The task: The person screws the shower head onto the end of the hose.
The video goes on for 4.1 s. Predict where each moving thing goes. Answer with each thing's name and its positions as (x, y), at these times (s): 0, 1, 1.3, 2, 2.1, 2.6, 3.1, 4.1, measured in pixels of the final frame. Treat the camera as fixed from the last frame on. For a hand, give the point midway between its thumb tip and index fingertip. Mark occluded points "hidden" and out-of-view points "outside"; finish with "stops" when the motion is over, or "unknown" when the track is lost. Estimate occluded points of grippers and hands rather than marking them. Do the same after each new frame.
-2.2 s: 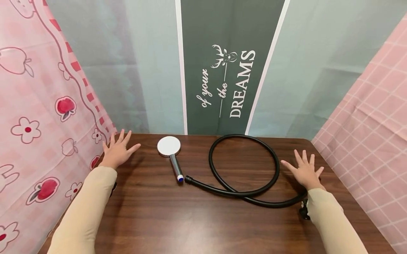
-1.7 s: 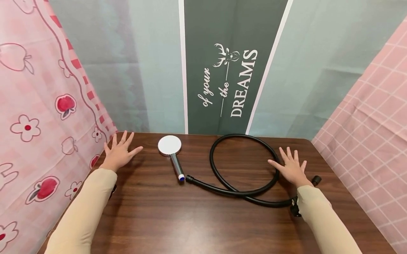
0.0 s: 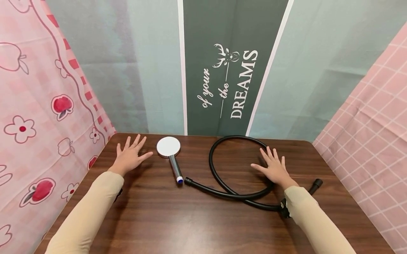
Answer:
left hand: (150, 145) (159, 148) unknown
right hand: (262, 158) (249, 161) unknown

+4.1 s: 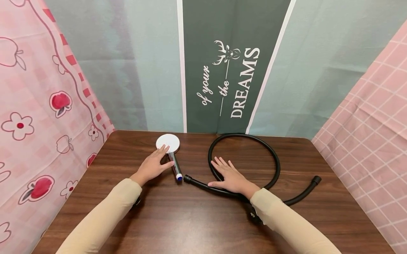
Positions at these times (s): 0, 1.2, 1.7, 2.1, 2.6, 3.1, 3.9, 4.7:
left hand: (173, 156) (175, 159) (177, 159) (180, 162) stops

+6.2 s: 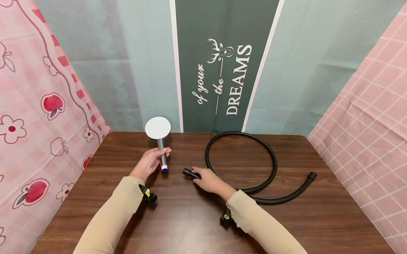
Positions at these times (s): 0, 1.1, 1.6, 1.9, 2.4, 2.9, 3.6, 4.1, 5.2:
chrome shower head with white face: (160, 137) (156, 121) (153, 120) (151, 119) (149, 119) (145, 124) (144, 126) (146, 126) (148, 125)
left hand: (168, 149) (169, 134) (167, 130) (167, 128) (169, 128) (166, 130) (166, 133) (168, 133) (170, 134)
right hand: (195, 178) (193, 168) (192, 164) (193, 163) (193, 161) stops

